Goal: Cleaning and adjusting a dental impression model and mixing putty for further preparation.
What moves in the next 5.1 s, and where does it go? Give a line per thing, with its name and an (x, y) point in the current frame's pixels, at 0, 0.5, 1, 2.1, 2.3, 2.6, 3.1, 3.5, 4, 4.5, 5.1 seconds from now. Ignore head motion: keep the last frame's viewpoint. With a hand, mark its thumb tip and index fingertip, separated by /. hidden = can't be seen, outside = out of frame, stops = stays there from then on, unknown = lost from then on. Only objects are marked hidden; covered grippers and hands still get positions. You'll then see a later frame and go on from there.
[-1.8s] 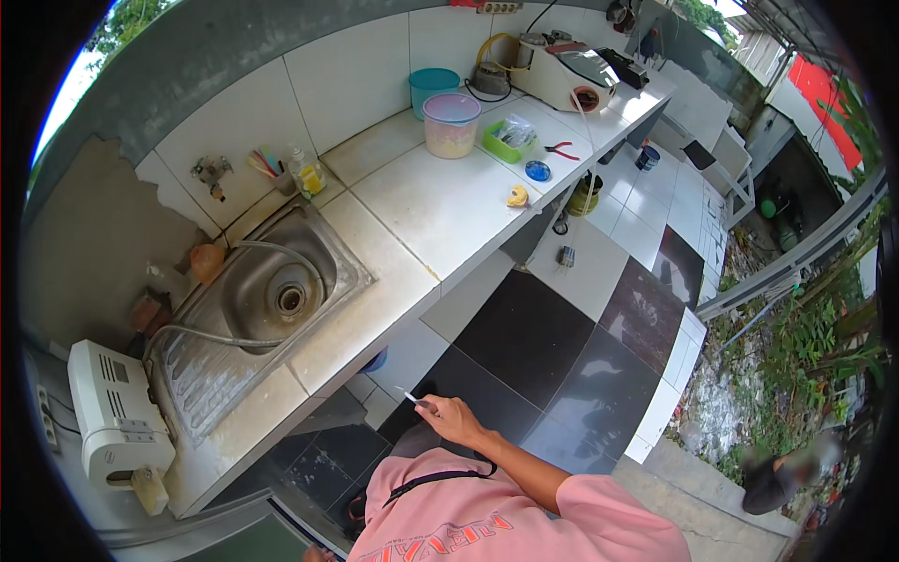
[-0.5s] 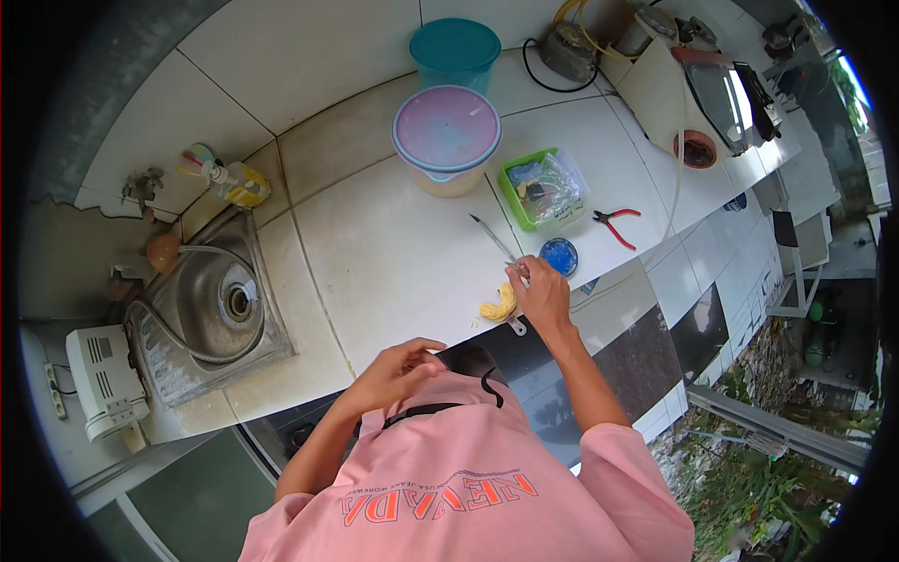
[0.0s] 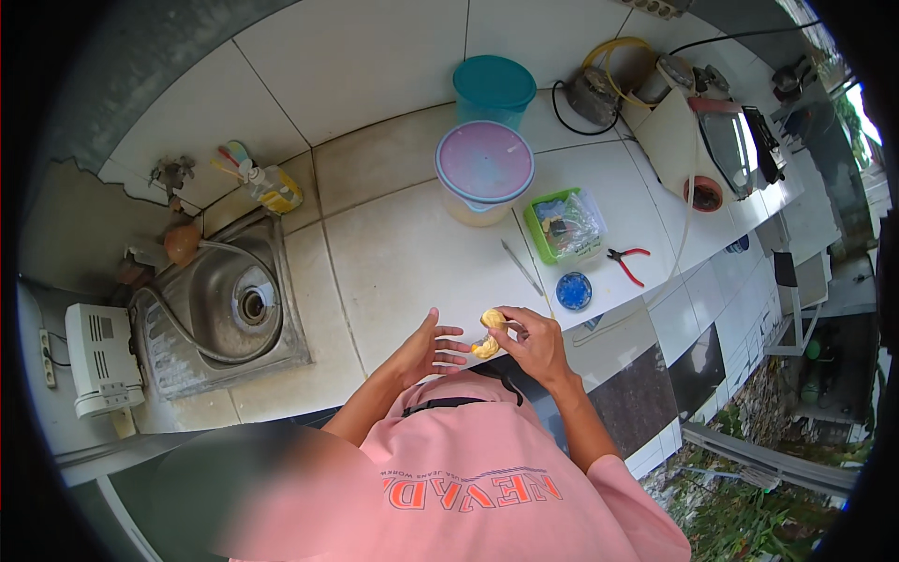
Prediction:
metal impression tray with yellow dental model: (490, 333) (435, 302) (415, 279) (408, 254) (404, 243) (388, 235) (390, 233) (377, 244) (354, 249) (348, 255) (367, 254)
small dark-handled knife: (517, 302) (481, 303) (413, 316) (409, 277) (418, 284) (422, 289) (422, 281) (421, 282) (384, 273) (389, 281) (402, 281)
left hand: (433, 308)/(461, 333) (421, 276)/(438, 281) (389, 264)/(400, 263) (378, 248)/(384, 239) (366, 236)/(373, 227) (349, 219)/(355, 204) (351, 216)/(358, 194) (334, 227)/(365, 212) (315, 237)/(346, 214) (322, 252)/(336, 226) (322, 231)/(359, 218)
right hand: (494, 330)/(499, 307) (473, 314)/(468, 280) (416, 326)/(403, 296) (429, 300)/(407, 269) (421, 296)/(411, 269) (414, 293)/(406, 257) (426, 293)/(414, 269) (426, 286)/(408, 255) (400, 290)/(375, 261) (389, 295)/(371, 265) (411, 288)/(390, 259)

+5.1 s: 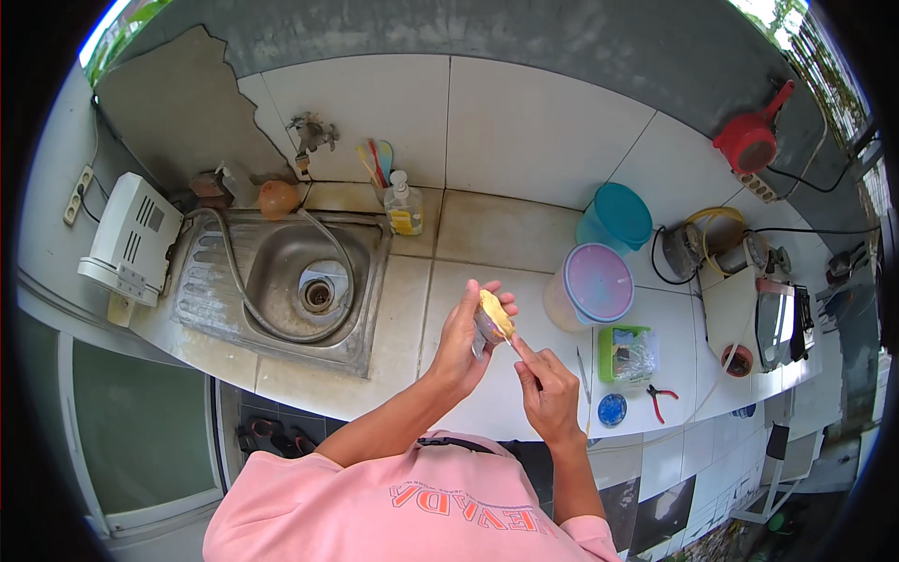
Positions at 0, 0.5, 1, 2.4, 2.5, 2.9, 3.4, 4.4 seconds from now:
metal impression tray with yellow dental model: (492, 318) (474, 300) (484, 315) (469, 303) (471, 304) (473, 310) (476, 323) (479, 315)
small dark-handled knife: (517, 354) (544, 387) (503, 348) (488, 331) (490, 337) (496, 335) (516, 361) (517, 361)
left hand: (468, 282)/(494, 283) (455, 277)/(474, 271) (463, 292)/(498, 298) (450, 293)/(488, 292) (450, 293)/(489, 291) (460, 296)/(482, 291) (443, 288)/(467, 292) (468, 295)/(477, 289)
right hand: (520, 362)/(517, 333) (545, 395)/(539, 367) (505, 360)/(497, 326) (487, 353)/(484, 314) (483, 352)/(484, 314) (497, 345)/(493, 317) (512, 365)/(510, 338) (510, 370)/(510, 339)

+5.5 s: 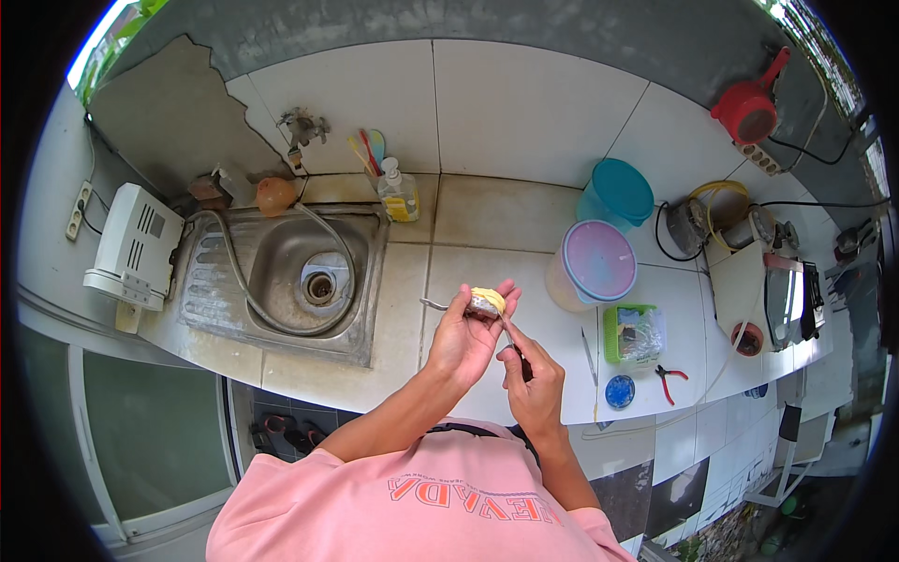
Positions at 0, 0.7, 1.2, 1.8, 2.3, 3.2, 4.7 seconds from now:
small dark-handled knife: (514, 347) (513, 334) (514, 327) (512, 334) (513, 336) (511, 329) (490, 323)
left hand: (464, 283)/(490, 287) (465, 285)/(473, 287) (476, 290)/(479, 288) (454, 283)/(473, 274) (459, 291)/(476, 278) (460, 294)/(485, 268) (443, 265)/(485, 272)
right hand: (508, 351)/(508, 319) (509, 344)/(503, 311) (541, 344)/(516, 317) (515, 342)/(508, 312) (508, 343)/(503, 308) (525, 342)/(523, 328) (505, 347)/(496, 316)

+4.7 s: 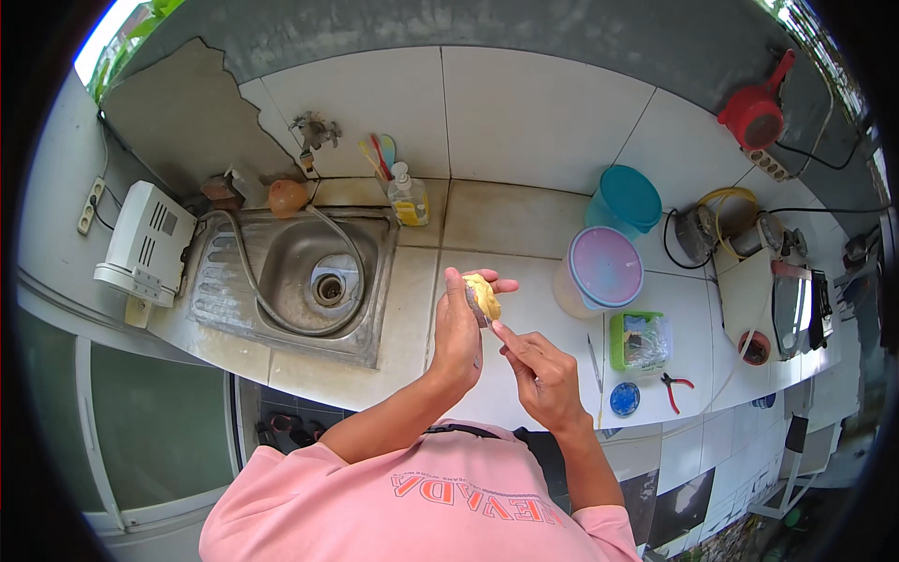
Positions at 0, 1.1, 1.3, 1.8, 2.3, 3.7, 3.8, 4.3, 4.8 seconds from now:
small dark-handled knife: (494, 326) (525, 347) (503, 326) (503, 327) (499, 323) (529, 345) stops
left hand: (449, 268)/(491, 276) (452, 269)/(498, 278) (452, 273)/(497, 279) (455, 277)/(498, 285) (461, 279)/(501, 281) (463, 275)/(492, 269) (466, 277)/(494, 270) (425, 266)/(487, 254) (480, 282)/(486, 273)
right hand: (508, 351)/(500, 320) (528, 365)/(524, 335) (511, 346)/(505, 316) (506, 346)/(501, 315) (500, 345)/(495, 308) (519, 346)/(518, 318) (518, 346)/(515, 319) (519, 345)/(515, 317) (524, 354)/(524, 322)

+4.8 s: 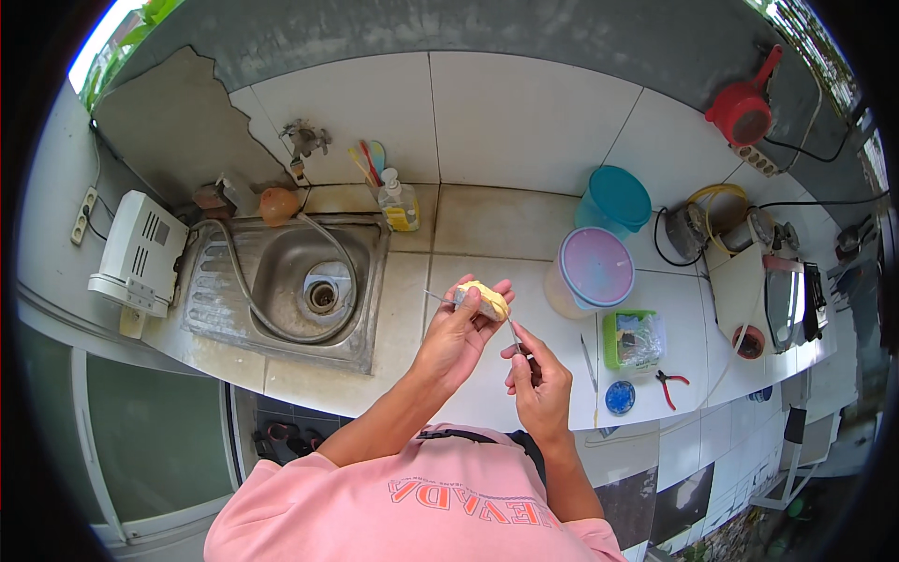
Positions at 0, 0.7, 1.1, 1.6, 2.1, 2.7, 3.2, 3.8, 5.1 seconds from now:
small dark-handled knife: (521, 348) (511, 348) (510, 336) (509, 335) (527, 355) (517, 332) (511, 336) (520, 353) (502, 351)
left hand: (472, 285)/(478, 277) (468, 292)/(482, 290) (463, 287)/(468, 277) (479, 295)/(478, 285) (454, 284)/(479, 277) (439, 302)/(464, 256) (478, 335)/(474, 280) (484, 334)/(477, 278) (452, 284)/(493, 289)
right hand: (517, 356)/(517, 324) (509, 361)/(509, 331) (512, 352)/(508, 316) (546, 361)/(515, 327) (538, 375)/(527, 344) (533, 356)/(519, 323) (531, 359)/(512, 330) (520, 362)/(520, 333) (507, 366)/(504, 336)

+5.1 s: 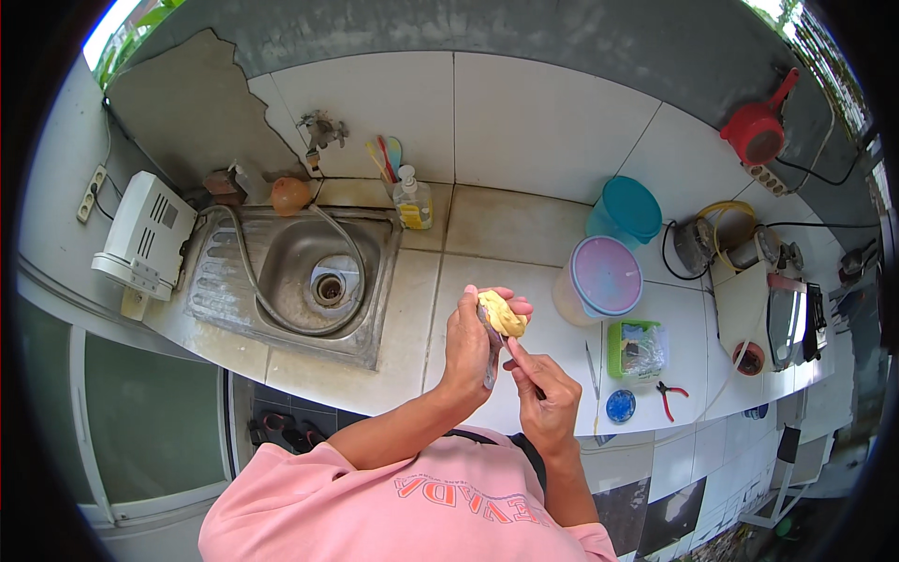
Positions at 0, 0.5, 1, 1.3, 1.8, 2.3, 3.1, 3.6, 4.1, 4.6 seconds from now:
metal impression tray with yellow dental model: (499, 318) (502, 313) (498, 303) (494, 300) (488, 298) (505, 305) (491, 319) (484, 316) (499, 323) (488, 318)
small dark-handled knife: (513, 354) (517, 344) (511, 327) (508, 332) (503, 329) (525, 334) (515, 345) (512, 341) (555, 351) (508, 344)
left hand: (466, 285)/(506, 292) (474, 287)/(521, 298) (479, 281)/(518, 293) (471, 281)/(507, 284) (464, 280)/(502, 284) (487, 297)/(508, 286) (482, 304)/(495, 287) (484, 332)/(478, 287) (488, 335)/(498, 288) (478, 313)/(493, 289)
right hand: (516, 369)/(516, 339) (524, 360)/(518, 331) (520, 351)/(512, 316) (504, 350)/(506, 314) (503, 345)/(501, 314) (523, 348)/(521, 322) (522, 359)/(516, 334) (515, 356)/(509, 326) (554, 357)/(553, 328) (517, 364)/(510, 332)

